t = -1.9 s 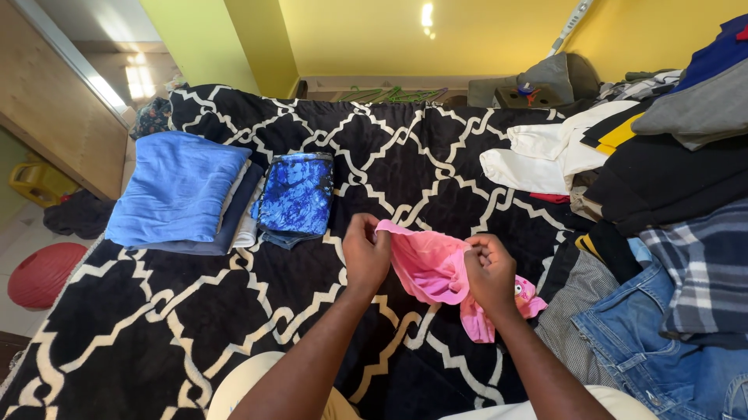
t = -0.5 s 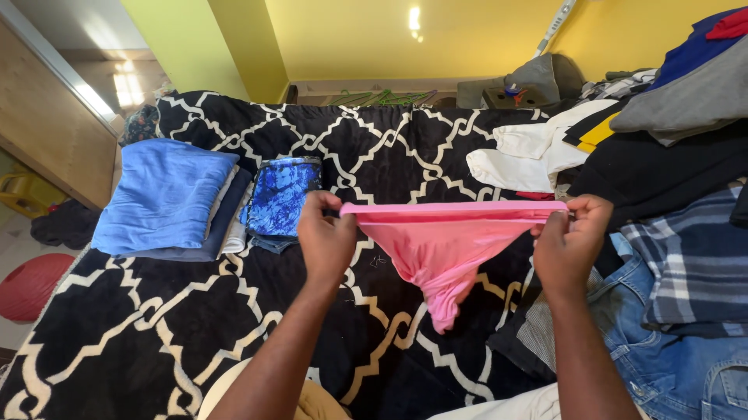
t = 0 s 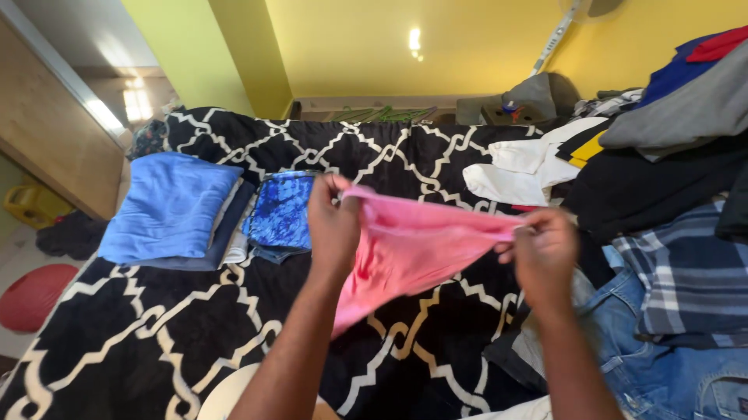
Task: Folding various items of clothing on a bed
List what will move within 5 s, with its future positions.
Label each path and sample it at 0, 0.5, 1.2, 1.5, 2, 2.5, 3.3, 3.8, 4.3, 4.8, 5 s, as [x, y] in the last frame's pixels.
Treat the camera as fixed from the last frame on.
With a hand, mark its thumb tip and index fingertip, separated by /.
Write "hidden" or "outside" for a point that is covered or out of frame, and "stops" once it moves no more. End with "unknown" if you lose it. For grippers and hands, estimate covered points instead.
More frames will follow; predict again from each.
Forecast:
pink child's pants: [409, 247] [406, 285] [420, 297] [425, 296] [426, 292] [426, 284] [414, 258] [429, 255] [490, 295] [427, 282] [450, 204]
left hand: [359, 201]/[358, 192] [379, 229]/[378, 219] [378, 276]/[404, 284] [377, 281]/[397, 290] [386, 283]/[424, 298] [387, 275]/[400, 273] [352, 212]/[373, 208] [386, 222]/[370, 216] [357, 288]/[364, 284] [362, 197]/[359, 203] [359, 186]/[355, 183]
right hand: [523, 230]/[530, 223] [480, 247]/[484, 245] [508, 265]/[474, 264] [509, 262]/[493, 230] [506, 260]/[488, 229] [533, 239]/[517, 232] [525, 231]/[513, 223] [541, 229]/[537, 225] [634, 259]/[634, 242] [543, 212]/[541, 201] [560, 209]/[570, 207]

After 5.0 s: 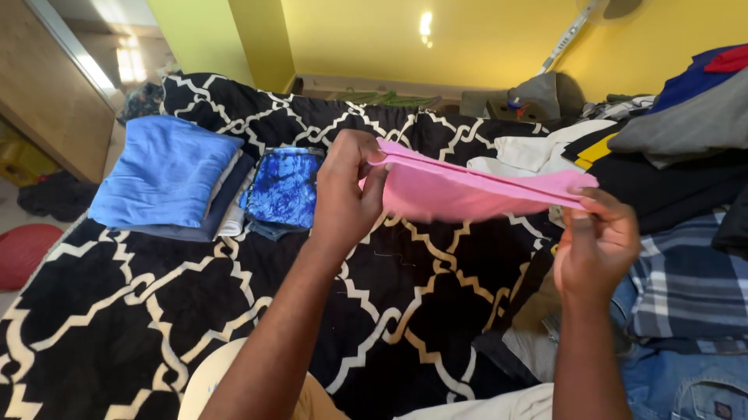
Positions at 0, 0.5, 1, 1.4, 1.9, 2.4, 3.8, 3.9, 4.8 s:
pink child's pants: [467, 192] [415, 233] [414, 230] [416, 231] [416, 235] [415, 246] [415, 259] [414, 258] [422, 255]
left hand: [378, 166]/[376, 162] [347, 278]/[351, 275] [363, 288]/[363, 262] [355, 285]/[357, 260] [360, 282]/[359, 271] [354, 296]/[359, 284] [355, 238]/[351, 223] [358, 241]/[360, 229] [363, 239]/[368, 217]
right hand: [575, 207]/[585, 205] [465, 297]/[460, 298] [435, 287]/[440, 284] [441, 288]/[443, 284] [452, 307]/[454, 306] [459, 325]/[459, 325] [354, 347]/[344, 322] [353, 349]/[339, 325] [401, 326]/[384, 305]

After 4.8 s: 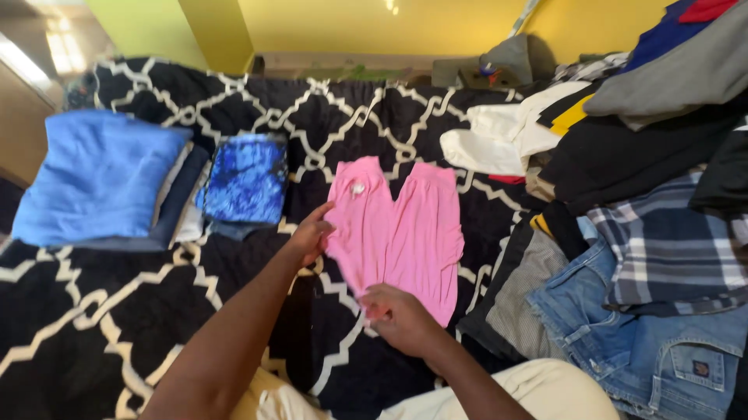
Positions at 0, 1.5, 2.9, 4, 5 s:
pink child's pants: [395, 241] [424, 247] [422, 246] [421, 228] [425, 206]
left hand: [332, 229]/[336, 204] [395, 291]/[385, 284] [395, 254]/[381, 232] [377, 189]/[371, 189] [378, 182]/[383, 165]
right hand: [375, 321]/[356, 300] [447, 293]/[452, 300] [443, 245]/[444, 239] [475, 228]/[480, 199] [496, 212]/[483, 197]

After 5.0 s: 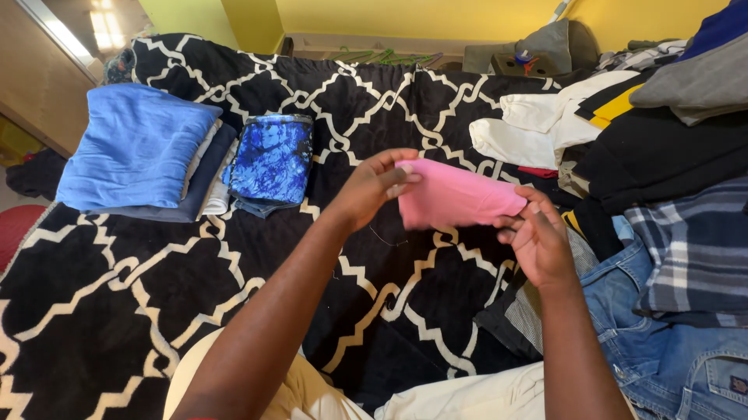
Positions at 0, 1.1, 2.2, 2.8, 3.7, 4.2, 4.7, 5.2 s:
pink child's pants: [458, 196] [418, 230] [414, 236] [330, 157] [254, 131] [273, 158] stops
left hand: [412, 169]/[417, 152] [391, 224]/[393, 219] [391, 227]/[408, 222] [299, 156]/[324, 131] [223, 146]/[239, 114] [257, 171]/[258, 158] [248, 169]/[249, 175] [276, 160]/[258, 133]
right hand: [533, 207]/[519, 191] [443, 248]/[443, 244] [435, 245]/[432, 224] [429, 259]/[416, 235] [406, 288]/[397, 272] [408, 296]/[396, 281] [412, 303]/[400, 285] [414, 305]/[401, 288]

